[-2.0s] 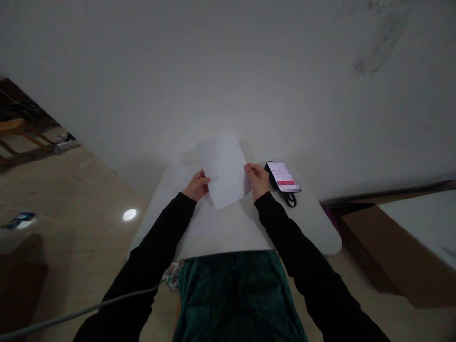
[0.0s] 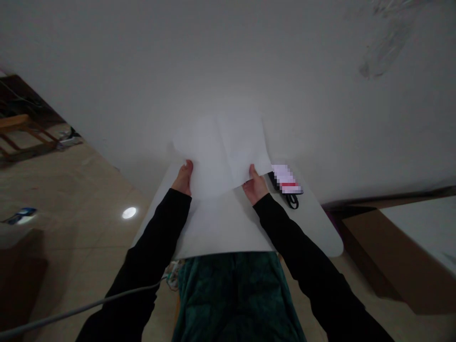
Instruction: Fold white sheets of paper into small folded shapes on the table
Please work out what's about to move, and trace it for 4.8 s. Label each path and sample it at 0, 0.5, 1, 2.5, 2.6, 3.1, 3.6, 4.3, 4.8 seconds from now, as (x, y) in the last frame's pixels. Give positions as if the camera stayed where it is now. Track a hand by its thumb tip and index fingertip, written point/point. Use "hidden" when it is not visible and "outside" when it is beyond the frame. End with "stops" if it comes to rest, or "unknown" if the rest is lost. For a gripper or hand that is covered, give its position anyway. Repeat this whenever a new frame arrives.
white paper sheet: (222, 157) (223, 170) (215, 165) (225, 174) (226, 175) (224, 165) (221, 173) (221, 173) (220, 163)
left hand: (192, 160)/(199, 163) (209, 169)/(210, 170) (207, 165)/(204, 160) (220, 177)/(226, 175) (222, 177)/(228, 176) (203, 167)/(207, 167) (214, 174)/(218, 173) (211, 176)/(214, 178) (197, 171)/(199, 163)
right hand: (250, 166)/(245, 164) (225, 185)/(224, 191) (236, 172)/(236, 170) (231, 178)/(229, 178) (230, 177)/(228, 178) (251, 169)/(249, 169) (226, 176)/(225, 175) (231, 175)/(227, 177) (243, 169)/(240, 169)

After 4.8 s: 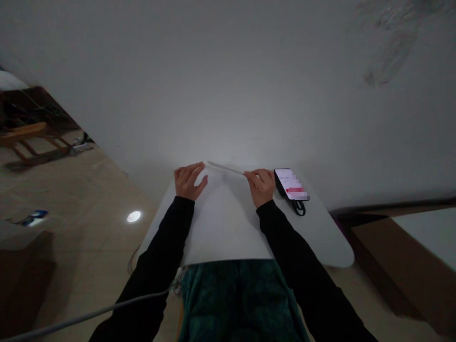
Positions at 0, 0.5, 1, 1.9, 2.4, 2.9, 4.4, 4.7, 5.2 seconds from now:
white paper sheet: (227, 168) (229, 180) (228, 173) (226, 174) (221, 175) (217, 173) (228, 210) stops
left hand: (204, 175)/(205, 168) (226, 187)/(229, 186) (208, 178)/(210, 179) (206, 170)/(206, 173) unknown
right hand: (249, 174)/(246, 175) (233, 185)/(230, 185) (245, 176)/(243, 180) (249, 173)/(250, 172) (247, 171)/(244, 174) (245, 175)/(243, 178) (230, 177)/(231, 179) (230, 173)/(230, 175) (230, 172)/(231, 175)

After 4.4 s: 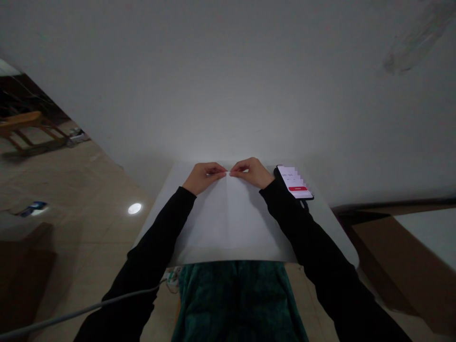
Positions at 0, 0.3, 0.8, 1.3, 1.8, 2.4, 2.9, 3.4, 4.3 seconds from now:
white paper sheet: (227, 209) (229, 209) (229, 210) (225, 212) (233, 210) (233, 186) (237, 182) (237, 172) (230, 160)
left hand: (227, 175)/(227, 174) (225, 173)/(225, 172) (224, 172)/(223, 171) (220, 179)/(219, 180) (214, 182)/(211, 181) (203, 170)/(199, 172) (199, 171)/(193, 169) (195, 168)/(187, 164) (199, 163)/(191, 167)
right hand: (230, 174)/(230, 175) (230, 170)/(229, 172) (230, 169)/(230, 172) (241, 177)/(242, 177) (255, 173)/(257, 173) (265, 166)/(268, 164) (275, 159)/(279, 158) (282, 152)/(286, 150) (268, 155)/(272, 146)

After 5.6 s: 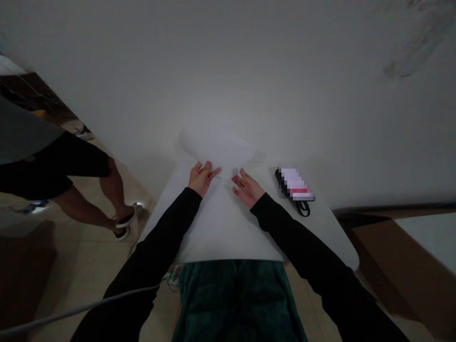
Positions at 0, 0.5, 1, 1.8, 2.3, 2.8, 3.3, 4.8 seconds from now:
white paper sheet: (217, 150) (230, 184) (234, 197) (228, 194) (228, 213) (233, 217) (232, 216) (236, 206)
right hand: (239, 169)/(240, 171) (255, 163)/(256, 159) (249, 174)/(251, 171) (258, 166)/(258, 163) (246, 180)/(248, 180) (236, 180)/(237, 183) (235, 181)/(236, 182) (259, 177)/(259, 176)

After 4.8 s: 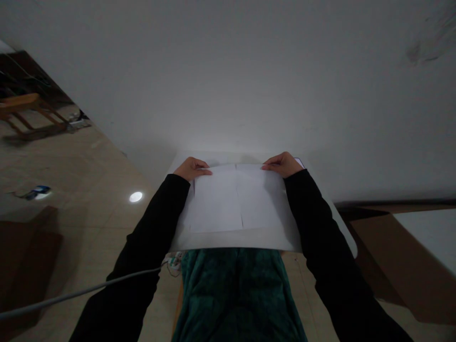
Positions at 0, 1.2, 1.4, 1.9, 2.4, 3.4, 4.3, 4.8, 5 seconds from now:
white paper sheet: (238, 197) (236, 175) (231, 167) (233, 166) (234, 166) (261, 161) (248, 160) (235, 157) (228, 150)
white paper half sheet: hidden hidden hidden hidden hidden (206, 163) (194, 166) stops
left hand: (212, 174)/(210, 173) (203, 163)/(195, 162) (202, 157)/(196, 157) (201, 157)/(193, 162) (200, 157)/(195, 160) (194, 156)/(188, 158) (230, 172)/(225, 166) (213, 156)/(211, 152) (212, 157)/(213, 151)
right hand: (262, 168)/(263, 167) (271, 150)/(275, 148) (261, 158)/(264, 153) (270, 149)/(269, 153) (271, 149)/(271, 149) (278, 146)/(278, 149) (266, 150)/(265, 149) (250, 162)/(249, 163) (254, 161)/(254, 165)

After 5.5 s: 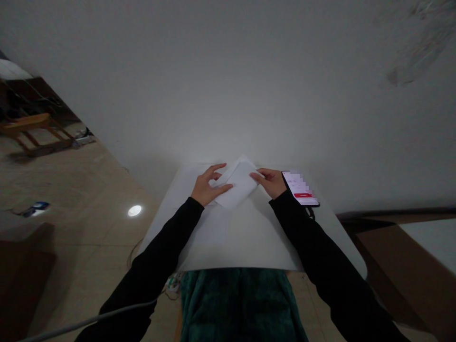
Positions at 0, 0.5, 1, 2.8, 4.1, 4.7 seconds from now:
white paper sheet: (237, 182) (250, 177) (242, 175) (245, 176) (243, 181) (240, 176)
left hand: (230, 186)/(225, 165) (241, 182)/(240, 177) (235, 173)/(236, 177) (245, 180)/(244, 178) (240, 182)/(237, 184) (237, 176)/(233, 179)
right hand: (252, 174)/(251, 175) (244, 177)/(247, 175) (243, 181)/(244, 177) (239, 185)/(243, 188) (258, 170)/(259, 173) (245, 178)/(249, 183)

